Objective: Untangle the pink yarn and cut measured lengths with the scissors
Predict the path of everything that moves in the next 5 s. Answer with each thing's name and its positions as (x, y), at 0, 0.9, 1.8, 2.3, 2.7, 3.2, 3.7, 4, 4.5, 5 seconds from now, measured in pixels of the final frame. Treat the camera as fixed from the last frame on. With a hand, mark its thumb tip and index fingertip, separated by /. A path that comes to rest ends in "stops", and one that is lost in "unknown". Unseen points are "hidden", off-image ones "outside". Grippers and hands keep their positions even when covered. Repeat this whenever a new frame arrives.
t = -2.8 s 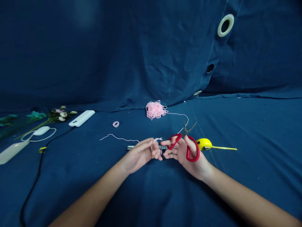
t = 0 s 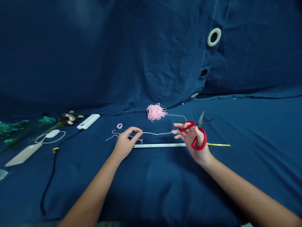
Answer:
red-handled scissors: (196, 131) (166, 164) stops
left hand: (141, 132)/(142, 132) (142, 138)/(146, 138) (132, 137)/(134, 138) (133, 140)/(131, 144) (135, 142)/(132, 146) (134, 145)/(133, 148) (134, 145)/(132, 148) (134, 144)/(131, 148) (134, 143)/(131, 146) (193, 146)/(194, 139)
right hand: (195, 124)/(184, 129) (151, 145)/(151, 140) (163, 130)/(174, 135) (187, 132)/(189, 138) (191, 130)/(197, 137) (196, 132)/(200, 138) (197, 138)/(198, 140) (198, 139)/(200, 141) (199, 142)/(201, 143) (198, 137)/(198, 140)

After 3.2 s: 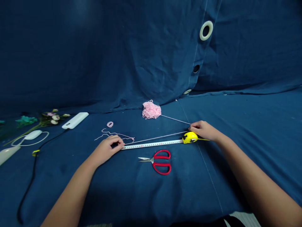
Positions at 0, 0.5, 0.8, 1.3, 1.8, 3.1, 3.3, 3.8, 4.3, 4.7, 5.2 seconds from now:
red-handled scissors: (158, 162) (158, 162) (158, 162) (158, 162) (158, 162) (158, 163) (158, 165) (165, 137) (167, 142) stops
left hand: (125, 144)/(123, 147) (124, 144)/(122, 148) (124, 144)/(122, 148) (124, 142)/(121, 146) (185, 143)/(186, 136) (156, 130)/(157, 132) (156, 131)/(157, 133) (152, 129)/(154, 132) (152, 129)/(154, 128) (155, 131)/(157, 134) (152, 128)/(161, 129)
right hand: (188, 129)/(192, 135) (189, 135)/(190, 137) (190, 135)/(192, 138) (190, 138)/(193, 140) (189, 134)/(189, 136) (163, 165)/(163, 158) (162, 172)/(159, 165) (162, 140)/(159, 145) (165, 138)/(162, 153) (162, 140)/(163, 155) (162, 140)/(163, 155)

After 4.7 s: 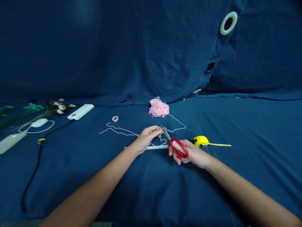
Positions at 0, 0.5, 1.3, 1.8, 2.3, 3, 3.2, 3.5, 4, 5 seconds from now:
red-handled scissors: (174, 143) (174, 143) (174, 142) (175, 142) (175, 142) (176, 142) (176, 144) (176, 144) (177, 142) (158, 170)
left hand: (163, 129)/(164, 133) (161, 127)/(169, 128) (162, 127)/(164, 133) (165, 130)/(165, 136) (165, 131)/(165, 136) (165, 130)/(165, 137) (168, 136)/(168, 142) (162, 128)/(162, 135) (159, 124)/(160, 130) (160, 127)/(163, 131)
right hand: (172, 140)/(170, 155) (172, 140)/(170, 155) (173, 138)/(170, 154) (174, 138)/(170, 152) (175, 139)/(171, 152) (176, 140)/(171, 153) (176, 141)/(172, 155) (176, 143)/(171, 154) (177, 139)/(172, 151) (166, 156)/(159, 148)

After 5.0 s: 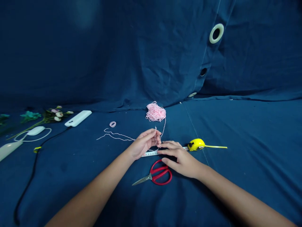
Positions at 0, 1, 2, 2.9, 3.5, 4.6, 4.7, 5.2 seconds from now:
tangled pink yarn bundle: (156, 112) (156, 112) (156, 112) (162, 118) (166, 121) (169, 114) (167, 114) (169, 116)
cut pink yarn strand: (155, 145) (111, 137) (108, 135) stops
left hand: (157, 131)/(160, 135) (95, 127)/(91, 126) (157, 144)/(157, 150) unknown
right hand: (163, 160)/(156, 152) (167, 151)/(163, 142) (165, 158)/(157, 141) (150, 159)/(137, 148) (169, 110)/(168, 114) (174, 99)/(180, 99) (173, 100)/(177, 106) (169, 105)/(169, 108)

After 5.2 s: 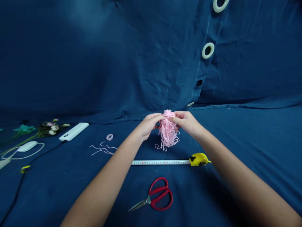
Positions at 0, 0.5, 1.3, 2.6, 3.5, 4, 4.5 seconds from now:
left hand: (167, 118)/(168, 119) (166, 118)/(163, 123) (165, 123)/(163, 123) (158, 120)/(156, 121) (156, 108)/(154, 119) (169, 132)/(167, 122) (169, 122)/(166, 121)
right hand: (168, 118)/(169, 121) (172, 117)/(174, 119) (173, 122)/(174, 123) (178, 115)/(176, 116) (180, 111)/(182, 117) (180, 109)/(174, 112) (168, 128)/(166, 119)

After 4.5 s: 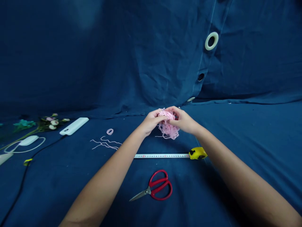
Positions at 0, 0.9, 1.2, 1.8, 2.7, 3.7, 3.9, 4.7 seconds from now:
tangled pink yarn bundle: (168, 124) (166, 115) (168, 112) (170, 119) (169, 125) (170, 122) (169, 126) (171, 133)
left hand: (169, 117)/(166, 116) (160, 109)/(160, 107) (151, 103)/(152, 105) (169, 115)/(169, 108) (162, 108)/(162, 111) (164, 113)/(161, 110) (167, 112)/(170, 114) (170, 129)/(169, 130)
right hand: (168, 122)/(166, 114) (175, 108)/(173, 100) (185, 102)/(184, 95) (166, 116)/(165, 114) (171, 115)/(169, 111) (174, 112)/(173, 102) (174, 110)/(174, 98) (173, 129)/(176, 129)

